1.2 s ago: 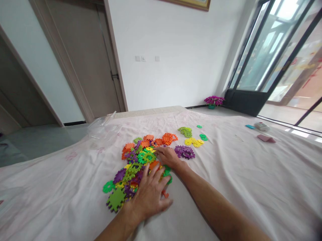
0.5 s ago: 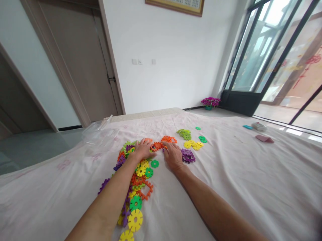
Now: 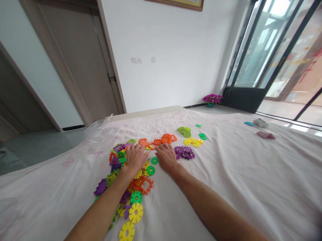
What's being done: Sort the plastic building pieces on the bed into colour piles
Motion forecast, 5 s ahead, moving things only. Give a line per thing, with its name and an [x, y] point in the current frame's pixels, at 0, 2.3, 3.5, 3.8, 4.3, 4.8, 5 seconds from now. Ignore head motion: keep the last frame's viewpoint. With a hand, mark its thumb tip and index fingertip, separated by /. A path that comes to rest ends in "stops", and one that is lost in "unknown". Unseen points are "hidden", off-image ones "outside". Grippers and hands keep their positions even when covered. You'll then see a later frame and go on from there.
lime gear piece: [131, 141] [179, 130] [180, 130] hidden hidden hidden hidden
solid orange toothed piece: [143, 142] [143, 142] [139, 140] [145, 135] [155, 138] hidden hidden
left hand: [148, 152]/[145, 152] [120, 158]/[121, 149] [121, 157]/[121, 149] [121, 157]/[122, 149] [121, 156]/[121, 149] [121, 156]/[121, 149] [118, 156]/[120, 151]
right hand: [157, 153]/[156, 152] [182, 131]/[182, 128] [145, 146]/[145, 142] [150, 139]/[151, 135] [158, 142]/[160, 135] [152, 142]/[152, 138] [151, 144]/[154, 143]

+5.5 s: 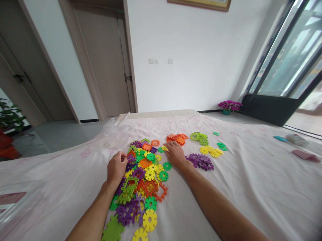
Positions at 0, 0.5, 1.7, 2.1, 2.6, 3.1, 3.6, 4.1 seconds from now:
orange square frame piece: [161, 191] [161, 191] [161, 191] [161, 191] [161, 191] [161, 191] [165, 186] [168, 183]
yellow snowflake disc: [165, 148] [165, 147] [185, 141] [205, 149] hidden hidden hidden hidden
solid lime square piece: [113, 230] [113, 230] [113, 230] [113, 230] [113, 230] [113, 230] [129, 210] [141, 195]
left hand: [125, 159]/[126, 157] [123, 160]/[124, 156] [120, 160]/[123, 155] [122, 160]/[124, 155] [123, 160]/[126, 156] [130, 192]/[129, 164] [152, 200]/[152, 173] [150, 172]/[151, 158]
right hand: [166, 150]/[164, 146] [166, 150]/[165, 149] [190, 140]/[186, 138] [209, 146]/[206, 142] [199, 142]/[199, 141] [168, 163]/[165, 155] [167, 165]/[164, 160] [171, 165]/[165, 161]

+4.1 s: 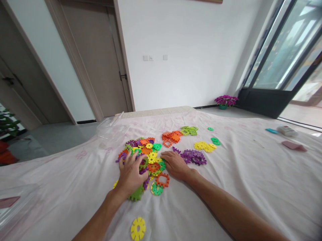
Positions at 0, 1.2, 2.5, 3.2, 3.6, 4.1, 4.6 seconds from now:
orange square frame piece: [163, 179] [163, 181] [163, 181] [163, 181] [163, 181] [166, 175] [171, 138]
green snowflake disc: [162, 164] hidden [217, 138] hidden hidden hidden hidden
green snowflake disc: [162, 167] [162, 167] [163, 167] [212, 140] [212, 140] hidden hidden
left hand: [145, 170]/[145, 156] [123, 161]/[124, 155] stops

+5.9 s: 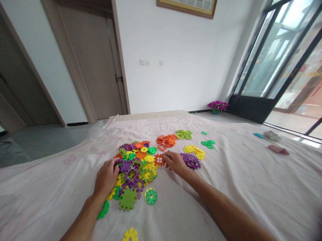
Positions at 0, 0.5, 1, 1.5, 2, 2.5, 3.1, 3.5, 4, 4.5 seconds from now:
orange window piece: [159, 160] [164, 143] hidden hidden hidden hidden hidden hidden hidden hidden
green snowflake disc: [152, 151] [152, 151] [152, 151] [152, 151] [152, 151] [152, 151] [152, 151] [152, 150] [167, 145] [209, 143]
yellow snowflake disc: [149, 159] [149, 159] [150, 161] [185, 144] [187, 149] hidden hidden hidden hidden hidden
right hand: [163, 156]/[163, 162] [166, 156]/[162, 152] [153, 165]/[151, 164] [188, 143]/[185, 141] [189, 144]/[186, 140] [183, 140]/[181, 138] [157, 156]/[154, 152] [153, 156]/[154, 155] [170, 145]/[168, 147] [209, 146]/[209, 143]

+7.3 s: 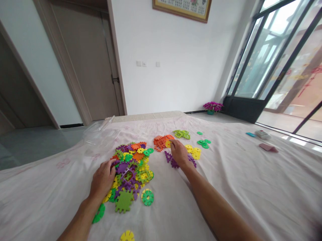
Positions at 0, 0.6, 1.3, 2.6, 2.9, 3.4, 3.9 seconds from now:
right hand: [172, 144]/[169, 141] [175, 144]/[171, 143] [147, 162]/[146, 154] [151, 155]/[150, 148] [151, 156]/[151, 147] [153, 157]/[151, 151] [152, 157]/[149, 154]

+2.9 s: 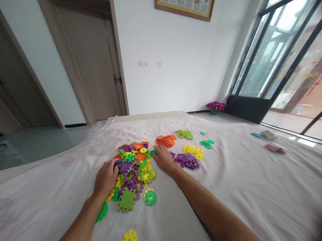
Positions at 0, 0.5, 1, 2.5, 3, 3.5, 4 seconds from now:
green snowflake disc: [153, 152] [155, 154] [152, 154] [207, 142] stops
small lime toothed piece: hidden hidden hidden [155, 152] [154, 153] [163, 147] [184, 136]
right hand: [154, 155]/[153, 147] [155, 157]/[154, 151] [155, 157]/[151, 154] [208, 144]/[210, 139] [155, 158]/[153, 150] [166, 146]/[163, 143] [183, 140]/[182, 135]

